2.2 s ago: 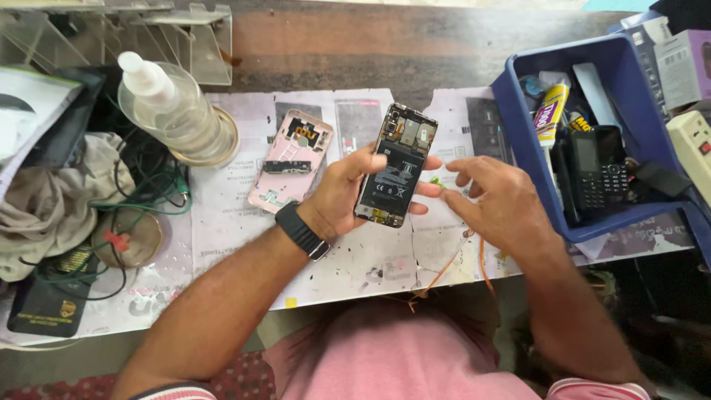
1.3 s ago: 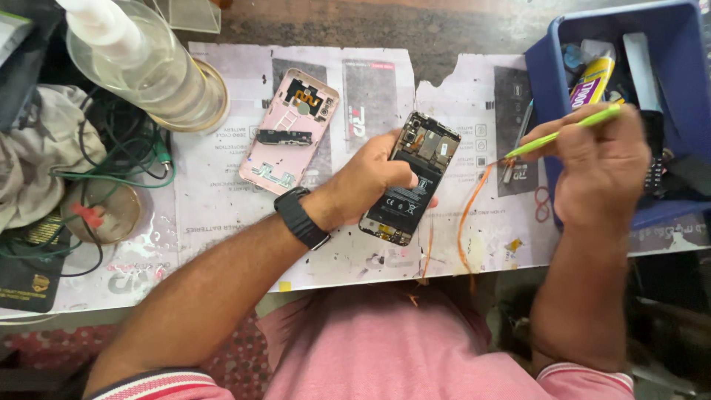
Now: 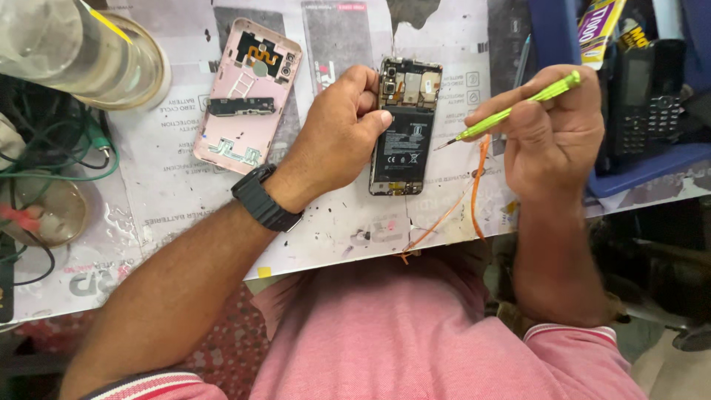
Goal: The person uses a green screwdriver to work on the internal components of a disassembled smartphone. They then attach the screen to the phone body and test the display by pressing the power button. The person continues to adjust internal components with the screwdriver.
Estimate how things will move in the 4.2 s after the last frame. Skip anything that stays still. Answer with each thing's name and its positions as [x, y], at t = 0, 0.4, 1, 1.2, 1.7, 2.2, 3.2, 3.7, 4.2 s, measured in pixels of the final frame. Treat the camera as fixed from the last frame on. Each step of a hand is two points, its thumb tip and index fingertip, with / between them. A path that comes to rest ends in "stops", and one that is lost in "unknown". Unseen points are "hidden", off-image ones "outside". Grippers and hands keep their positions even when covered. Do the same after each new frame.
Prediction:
opened smartphone with exposed battery: [404, 127] [393, 120] [394, 123] [392, 129] [384, 123] [366, 123] [377, 94] stops
green precision screwdriver: [513, 110] [491, 169] [506, 168] [512, 160] [513, 113] [424, 124] stops
left hand: [385, 116]/[385, 97] [388, 94]/[394, 80] [360, 67]/[421, 90] [363, 72]/[421, 96] [389, 99]/[412, 94] [382, 116]/[387, 88] [381, 334]/[366, 332] [321, 340]/[329, 316] [342, 318]/[337, 324]
right hand: [529, 110]/[533, 88] [503, 165]/[515, 149] [495, 164]/[519, 149] [506, 157]/[524, 137] [485, 142]/[519, 91] [512, 124]/[524, 104] [491, 156]/[506, 160] [561, 249]/[577, 242] [510, 302]/[512, 300]

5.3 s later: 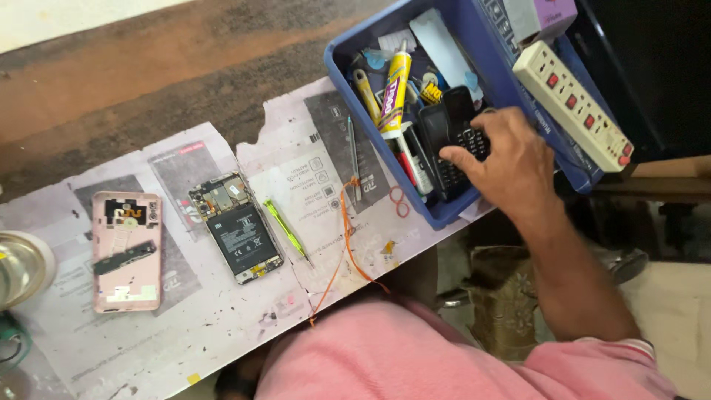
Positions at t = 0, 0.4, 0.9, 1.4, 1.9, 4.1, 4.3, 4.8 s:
black keypad phone with green trim: [467, 124] [479, 122] [452, 126] [441, 135] [492, 124] outside outside outside
small black keypad phone: [442, 150] [442, 150] [431, 131] [426, 146] [478, 129] hidden [249, 308] [67, 374]
white keypad phone: [413, 161] [413, 161] [413, 161] [413, 161] [413, 161] [421, 214] [238, 347] outside
flat black smartphone: [429, 156] [429, 156] [420, 126] [413, 138] [455, 133] [63, 351] [46, 353] [32, 377]
left hand: [282, 361]/[281, 347] outside/[290, 383] [350, 396]/[347, 368] [357, 357]/[355, 346] [464, 198]/[451, 183] outside outside outside
right hand: [442, 154]/[477, 125] [476, 155]/[501, 119] [443, 170]/[482, 137] [435, 188]/[465, 146] [474, 170]/[488, 126] [397, 276]/[403, 218] [262, 387]/[225, 324] outside/[42, 399]

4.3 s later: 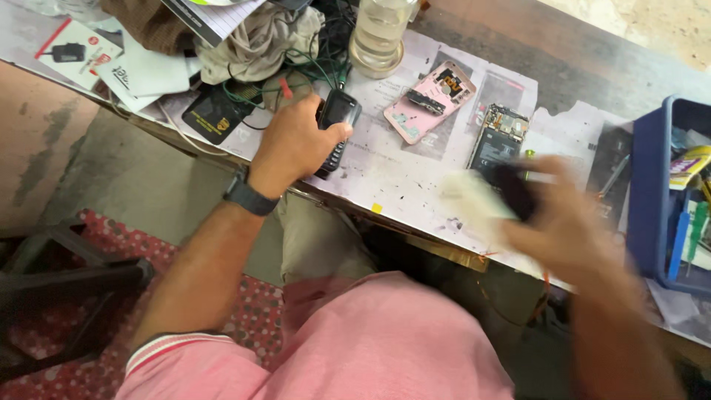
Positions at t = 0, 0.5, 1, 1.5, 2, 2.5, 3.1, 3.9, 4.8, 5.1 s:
black keypad phone with green trim: [336, 131] [326, 125] [324, 129] [322, 118] [305, 121] stops
small black keypad phone: [514, 191] [401, 127] [360, 166] [358, 132] [342, 132] stops
white keypad phone: [475, 209] [330, 164] stops
flat black smartphone: [351, 124] [338, 117] [341, 124] [340, 116] hidden hidden hidden hidden hidden hidden
translucent yellow tester screwdriver: hidden hidden hidden hidden hidden hidden hidden hidden [698, 255] [677, 260]
left hand: [348, 128]/[323, 120] [339, 165]/[308, 102] [336, 152]/[319, 116] [333, 158]/[322, 117] [380, 185]/[372, 180] [414, 171]/[420, 166] [402, 188]/[408, 165] [393, 193]/[394, 181] [374, 191]/[367, 177] [371, 192]/[364, 179]
right hand: [502, 231]/[523, 175] [398, 149]/[407, 119] [344, 199]/[362, 140] [350, 178]/[368, 129] [432, 237]/[433, 221] outside [688, 257]/[702, 248] [681, 229]/[690, 224] outside outside

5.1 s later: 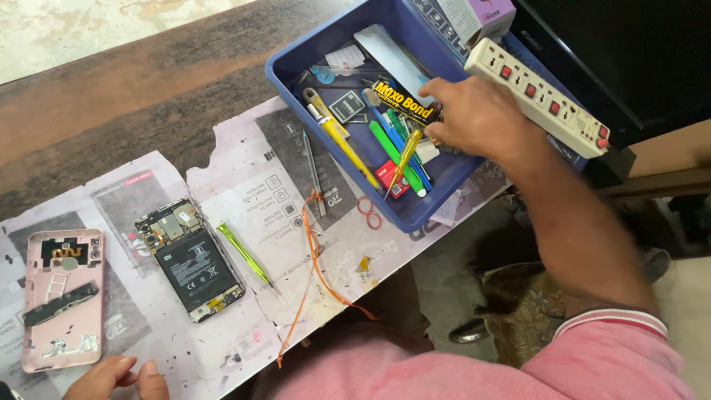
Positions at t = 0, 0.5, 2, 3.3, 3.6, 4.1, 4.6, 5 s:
green precision screwdriver: [246, 256] [246, 256] [246, 256] [246, 256] [246, 256] [241, 258] [230, 238] [211, 221]
left hand: [148, 362]/[124, 364] [138, 372]/[121, 372] outside outside outside outside [125, 395]/[92, 391] [193, 352]/[149, 332]
right hand: [433, 129]/[429, 94] [434, 127]/[431, 113] [229, 277]/[199, 230] [235, 270]/[210, 233] [236, 267]/[206, 234] [237, 262]/[211, 242] [226, 260]/[213, 228] [193, 250]/[185, 201]

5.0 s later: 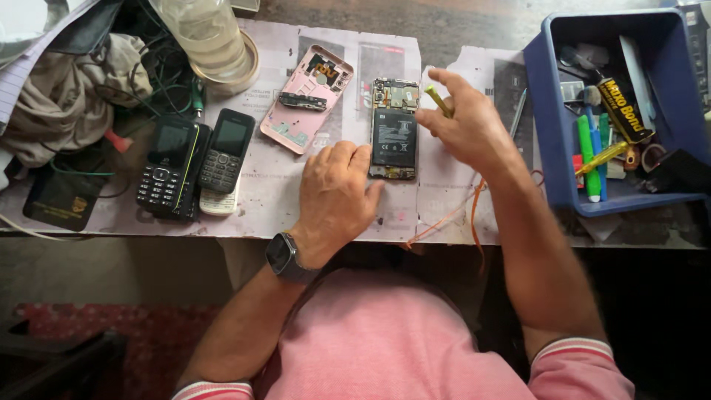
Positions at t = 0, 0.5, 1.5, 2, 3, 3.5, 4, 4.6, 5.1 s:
opened smartphone with exposed battery: [394, 129] [395, 130] [441, 135] [426, 141] [425, 137] [431, 142] [429, 142] [429, 141] [432, 135]
green precision screwdriver: [440, 102] [432, 89] [495, 94] [484, 93] [498, 96] [512, 95] [508, 100] [509, 102] [503, 101]
left hand: [381, 184]/[371, 146] [378, 178]/[373, 153] [404, 101]/[431, 118] [395, 89]/[450, 114] [398, 88]/[446, 128] [434, 164]/[436, 106] [429, 166]/[437, 106] [433, 166]/[435, 97] [436, 143]/[440, 100]
right hand: [419, 114]/[432, 76] [404, 106]/[416, 81] [469, 101]/[468, 74] [454, 101]/[457, 87] [525, 77]/[496, 102] [544, 77]/[512, 99] [530, 87]/[507, 97] [523, 90]/[508, 95] [512, 92]/[500, 96]

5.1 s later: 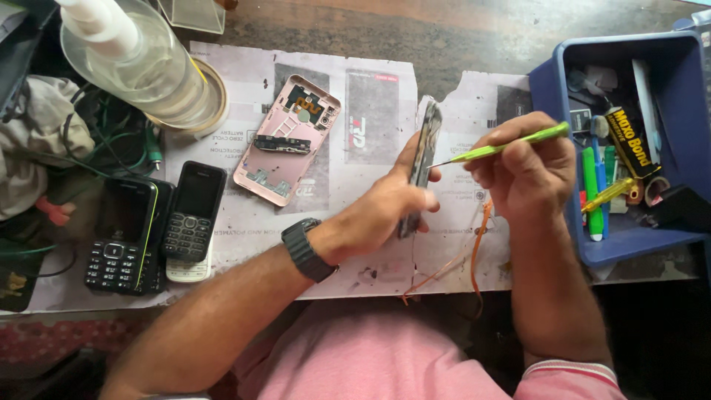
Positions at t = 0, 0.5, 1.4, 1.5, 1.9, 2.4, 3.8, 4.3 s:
opened smartphone with exposed battery: [420, 168] [410, 154] [402, 148] [405, 150] [410, 165] [398, 158] [399, 157] [398, 145]
green precision screwdriver: [503, 147] [505, 153] [506, 165] [509, 158] [522, 137] [518, 156] [517, 149] [442, 129]
left hand: [425, 195]/[429, 134] [392, 135]/[439, 146] [384, 132]/[432, 133] [392, 138]/[435, 136] [404, 158]/[439, 149] [378, 135]/[426, 141] [381, 137]/[427, 140] [395, 143]/[425, 130]
right hand: [516, 145]/[500, 144] [526, 150]/[503, 151] [523, 160]/[497, 163] [526, 157]/[501, 154] [539, 138]/[514, 134] [542, 143]/[514, 158] [539, 130]/[513, 148] [433, 141]/[433, 147]

